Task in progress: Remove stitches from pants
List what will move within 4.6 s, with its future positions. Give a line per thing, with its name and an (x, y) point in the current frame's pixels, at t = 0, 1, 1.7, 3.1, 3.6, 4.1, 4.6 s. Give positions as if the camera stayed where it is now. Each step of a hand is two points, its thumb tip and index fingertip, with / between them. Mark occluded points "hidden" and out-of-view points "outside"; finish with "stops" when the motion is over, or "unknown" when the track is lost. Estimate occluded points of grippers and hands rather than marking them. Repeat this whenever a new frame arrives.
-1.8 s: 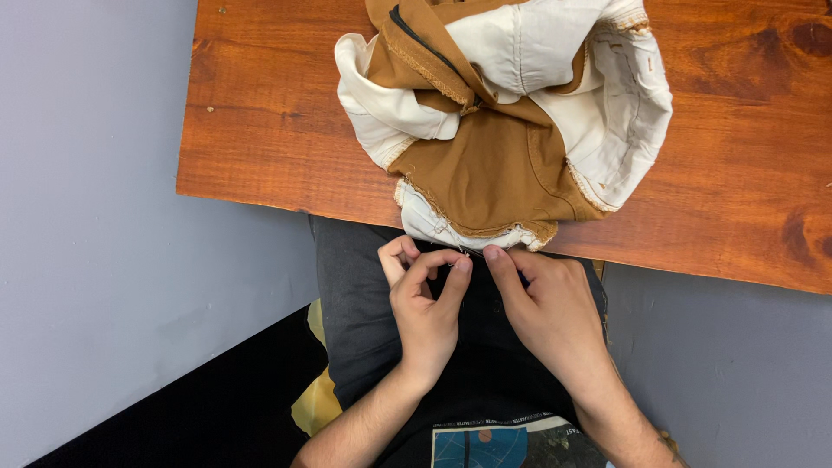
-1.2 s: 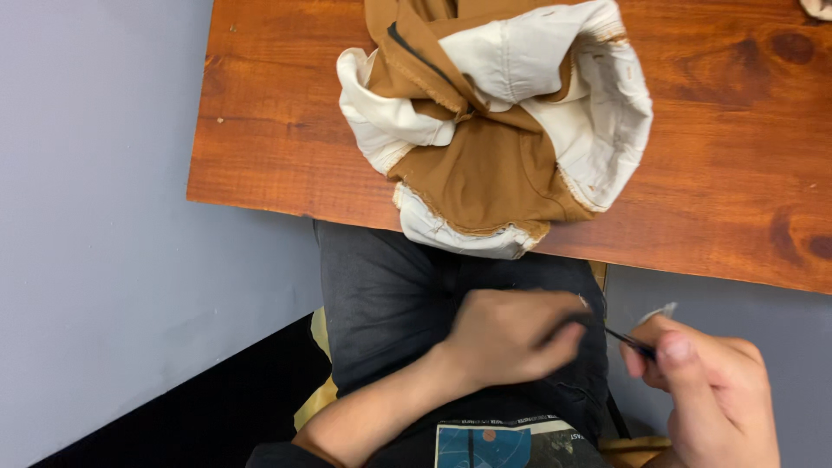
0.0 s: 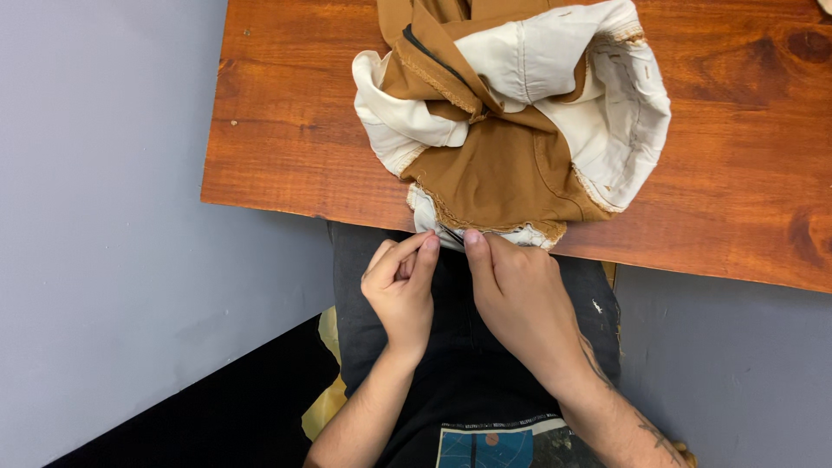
black and blue thread snips: (456, 238) (453, 238) (754, 384) (432, 215) (428, 218) (600, 283) (755, 361)
left hand: (436, 238)/(432, 231) (431, 241)/(431, 241) (602, 324)/(607, 315) (406, 210)/(400, 218) (413, 222)/(408, 232) (546, 358)/(543, 334) (402, 201)/(453, 182)
right hand: (469, 228)/(482, 284) (469, 231)/(485, 283) (811, 372)/(734, 424) (449, 203)/(458, 258) (438, 210)/(451, 260) (619, 273)/(582, 264) (811, 347)/(718, 386)

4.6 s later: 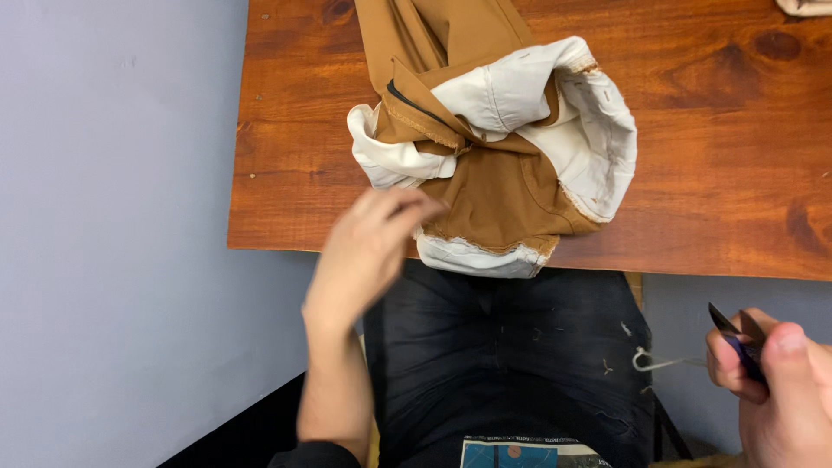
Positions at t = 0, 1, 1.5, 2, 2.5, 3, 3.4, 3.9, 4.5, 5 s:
black and blue thread snips: (744, 348) (424, 234) (423, 228) (721, 312) (705, 322) (548, 289) (517, 279) (484, 267) (479, 264) (616, 295)
left hand: (396, 227)/(440, 205) (405, 228)/(401, 236) (403, 233)/(405, 243) (619, 400)/(629, 398) (468, 254)/(479, 232) (450, 256)/(449, 255) (465, 244)/(470, 247) (462, 264)/(457, 265) (465, 263)/(459, 268) (568, 340)/(552, 338)
right hand: (789, 328)/(717, 378) (433, 221)/(457, 273) (428, 224)/(452, 266) (741, 285)/(704, 289) (732, 306)/(678, 340) (570, 288)/(562, 340) (538, 275)/(536, 326) (500, 257)/(516, 309) (492, 256)/(511, 304) (636, 294)/(634, 343)

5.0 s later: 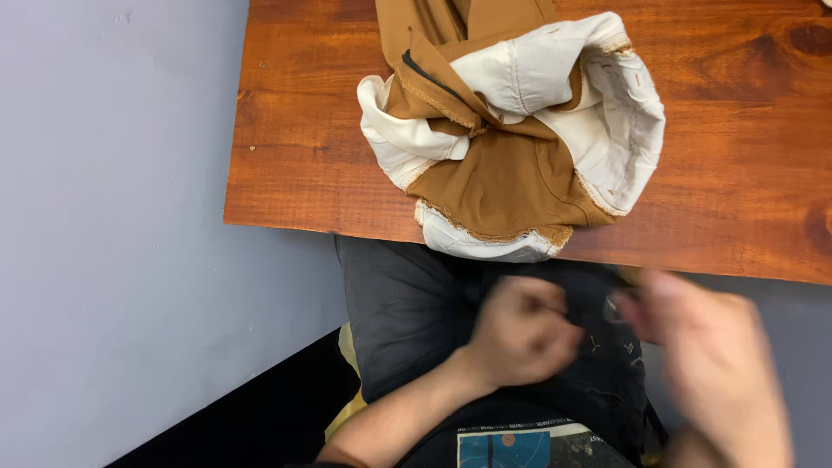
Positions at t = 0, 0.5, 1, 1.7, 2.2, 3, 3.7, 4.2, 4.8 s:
black and blue thread snips: (629, 289) (725, 335) (586, 283) (510, 264) (489, 243) (821, 351) (625, 292) (557, 254) (555, 267)
left hand: (577, 332)/(560, 330) (467, 230)/(492, 221) (445, 234)/(447, 232) (455, 246)/(452, 246) (471, 256)/(464, 255) (603, 275)/(595, 285) (535, 246)/(527, 247) (526, 260)/(515, 261) (486, 267)/(490, 272)
right hand: (651, 289)/(644, 339) (761, 328)/(697, 338) (612, 286)/(574, 313) (531, 262)/(523, 307) (505, 228)/(508, 282) outside/(778, 342) (656, 296)/(626, 341) (578, 252)/(596, 313) (571, 260)/(576, 318)

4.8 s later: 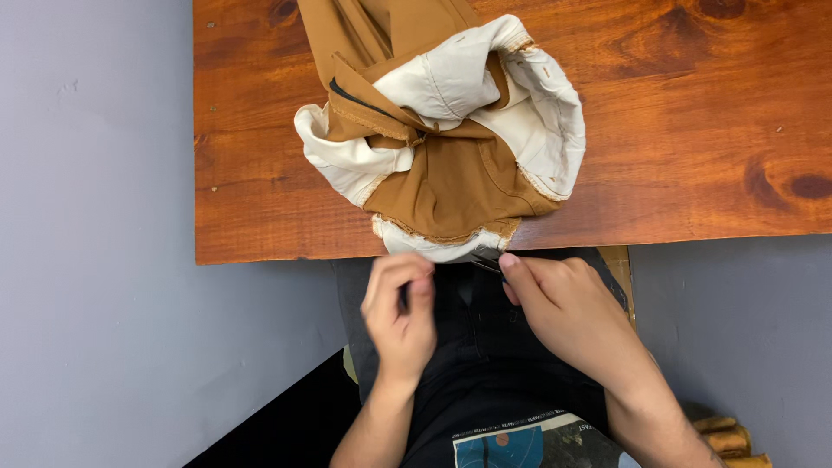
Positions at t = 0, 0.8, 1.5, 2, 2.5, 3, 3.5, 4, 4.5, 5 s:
black and blue thread snips: (494, 265) (430, 259) (446, 257) (425, 256) (427, 256) (550, 315) (644, 360) (676, 360) (667, 327) (663, 332)
left hand: (422, 276)/(433, 279) (394, 257)/(401, 260) (409, 268)/(410, 273) (403, 270)/(415, 280) (413, 280)/(424, 287) (589, 325)/(670, 337) (580, 330)/(595, 281) (637, 334)/(636, 323) (656, 278)/(682, 261) (411, 253)/(409, 226)
right hand: (507, 257)/(521, 311) (439, 248)/(459, 302) (458, 241)/(468, 295) (436, 241)/(447, 293) (441, 250)/(452, 294) unknown

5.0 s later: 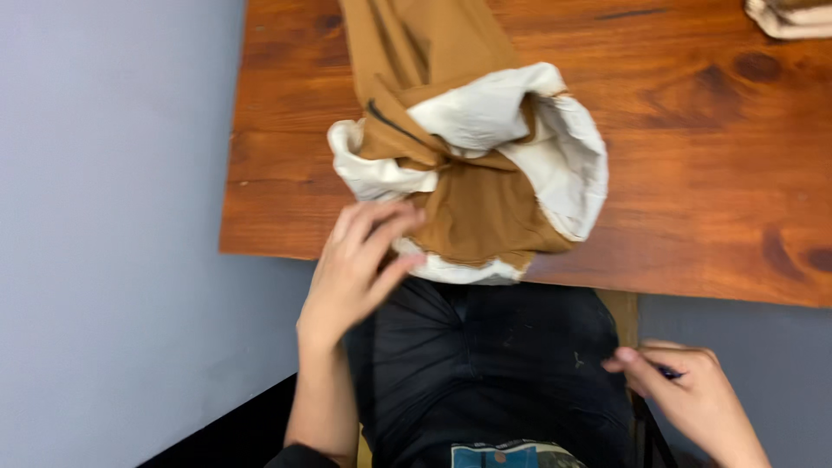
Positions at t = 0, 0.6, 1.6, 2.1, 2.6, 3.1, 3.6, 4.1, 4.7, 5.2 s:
black and blue thread snips: (664, 372) (456, 252) (447, 287) (484, 292) (447, 274) (447, 275) (456, 282) (651, 355) (521, 297) (450, 261)
left hand: (427, 263)/(428, 237) (408, 255)/(409, 249) (420, 250)/(429, 273) (436, 269)/(442, 268) (435, 271)/(437, 266) (441, 277)/(442, 272) (461, 296)/(465, 299) (594, 390)/(609, 374) (400, 242)/(405, 241) (384, 240)/(380, 220)
right hand: (620, 353)/(608, 366) (442, 254)/(440, 240) (432, 274)/(426, 271) (453, 292)/(459, 285) (458, 271)/(469, 308) (456, 268)/(467, 302) (473, 282)/(485, 312) (671, 346)/(642, 386) (543, 292)/(528, 335) (463, 254)/(464, 294)

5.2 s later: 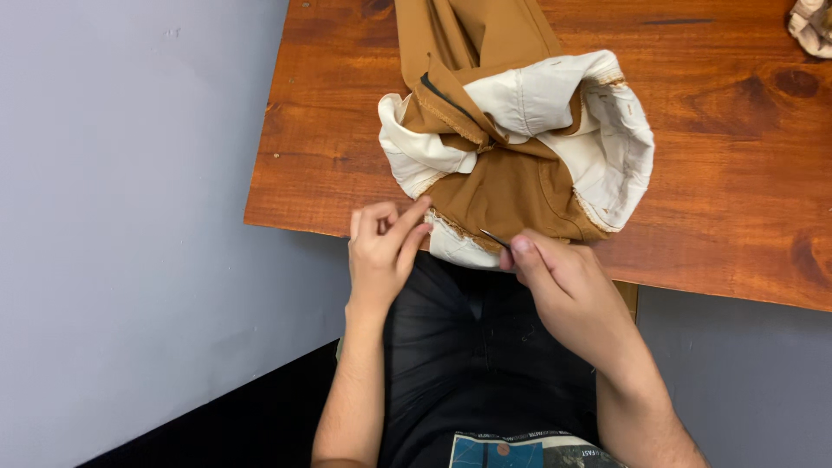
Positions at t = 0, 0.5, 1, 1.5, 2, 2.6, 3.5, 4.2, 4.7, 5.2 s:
black and blue thread snips: (503, 243) (486, 237) (456, 239) (447, 238) (563, 265) (744, 356) (606, 252) (601, 265) (640, 288) (584, 278)
left hand: (427, 222)/(426, 201) (432, 229)/(427, 224) (437, 239)/(431, 242) (437, 240)/(434, 248) (540, 344)/(542, 344) (603, 376)/(623, 373) (519, 250)/(518, 224) (557, 254)/(553, 249) (525, 261)/(517, 260) (527, 264)/(517, 268)
right hand: (519, 236)/(512, 278) (500, 225)/(504, 276) (463, 234)/(487, 280) (456, 236)/(478, 270) (582, 265)/(579, 306) (776, 344)/(718, 376) (567, 257)/(570, 230) (573, 251)/(565, 249) (600, 281)/(599, 275) (607, 274)/(581, 319)

